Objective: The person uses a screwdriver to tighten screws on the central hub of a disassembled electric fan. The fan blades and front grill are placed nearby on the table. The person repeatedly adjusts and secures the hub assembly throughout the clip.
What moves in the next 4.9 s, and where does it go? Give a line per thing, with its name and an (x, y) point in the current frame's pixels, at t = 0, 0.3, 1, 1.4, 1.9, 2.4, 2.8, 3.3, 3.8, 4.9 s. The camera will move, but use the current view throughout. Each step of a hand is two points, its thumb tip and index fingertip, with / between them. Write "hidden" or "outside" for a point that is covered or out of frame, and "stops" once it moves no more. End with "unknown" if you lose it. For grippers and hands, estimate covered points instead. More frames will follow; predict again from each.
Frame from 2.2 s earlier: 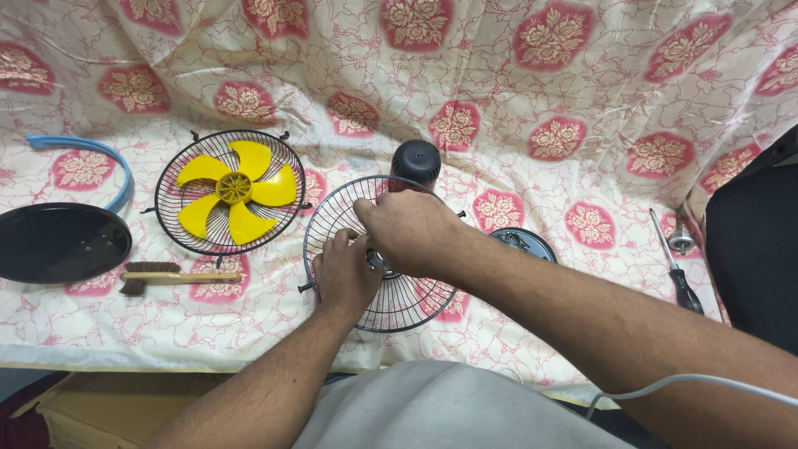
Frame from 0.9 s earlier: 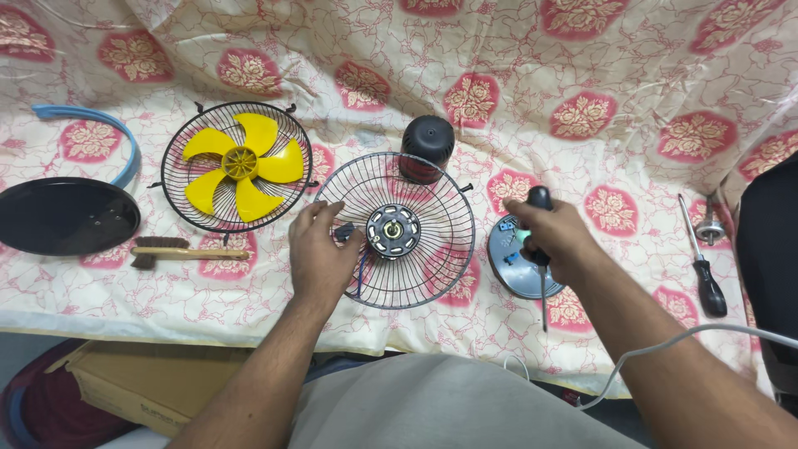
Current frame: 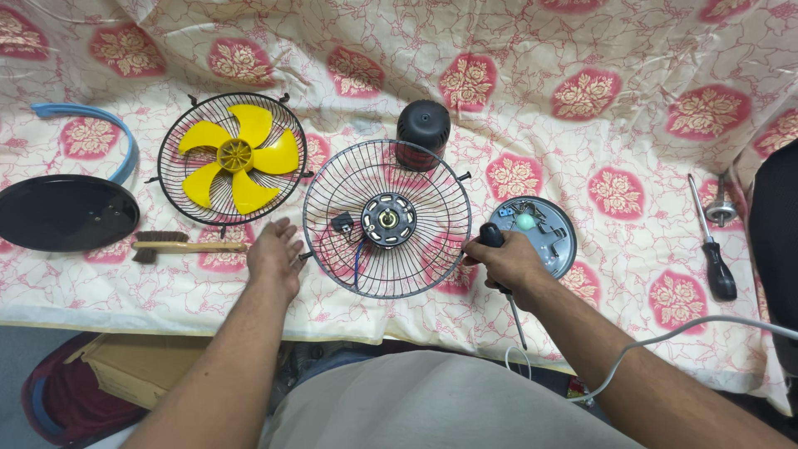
black-handled screwdriver: (505, 277) (496, 284) (495, 283) (482, 302) (482, 303) (483, 307) (476, 304) (474, 304) (544, 247) (405, 180)
left hand: (282, 220)/(289, 217) (302, 244)/(310, 236) (311, 229)/(321, 231) (301, 220)/(311, 220) (321, 250)/(335, 239) (382, 273)/(360, 225) (383, 254)/(365, 215) (386, 261)/(364, 215) (276, 239)/(272, 197) (374, 229)/(371, 217)
right hand: (464, 244)/(470, 253) (460, 254)/(463, 261) (458, 260)/(463, 263) (447, 274)/(451, 278) (451, 270)/(455, 275) (456, 271)/(458, 276) (451, 269)/(451, 275) (449, 268)/(450, 275) (540, 211)/(543, 204) (402, 177)/(420, 150)

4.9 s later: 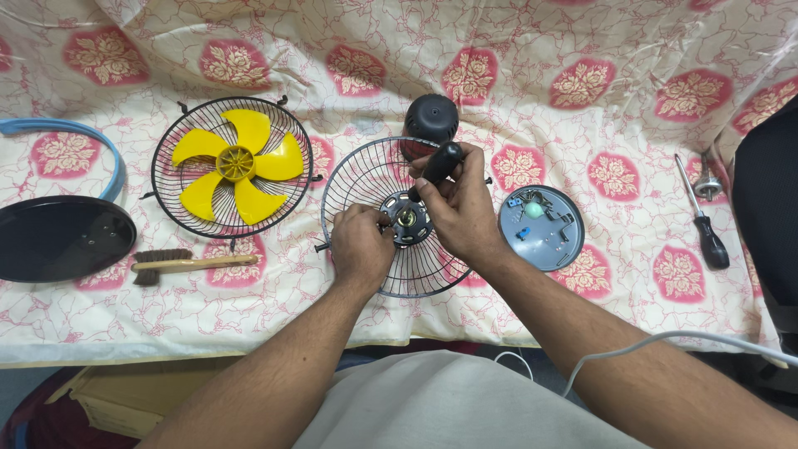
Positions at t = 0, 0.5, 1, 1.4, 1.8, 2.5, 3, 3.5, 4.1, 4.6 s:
black-handled screwdriver: (426, 182) (423, 183) (424, 182) (427, 182) (418, 187) (389, 204) (384, 197) (377, 199) (383, 191) (392, 192)
right hand: (423, 180)/(440, 152) (418, 183)/(436, 153) (419, 182)/(438, 154) (423, 180)/(446, 158) (404, 198)/(423, 154) (383, 216)/(356, 178) (385, 197)/(358, 150) (382, 199)/(354, 159) (371, 194)/(358, 149) (396, 192)/(381, 140)

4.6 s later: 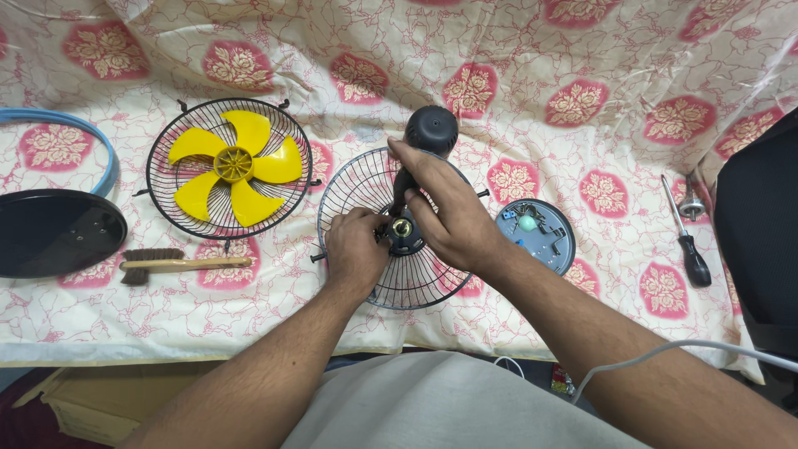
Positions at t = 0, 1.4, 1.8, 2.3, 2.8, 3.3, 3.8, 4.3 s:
black-handled screwdriver: (400, 197) (406, 206) (415, 201) (411, 202) (410, 201) (413, 201) (412, 205) (415, 210)
right hand: (404, 197)/(392, 146) (400, 210)/(390, 176) (411, 223)/(385, 199) (423, 207)/(401, 165) (422, 212)/(393, 171) (414, 202)/(392, 159) (411, 215)/(393, 181) (409, 223)/(398, 184)

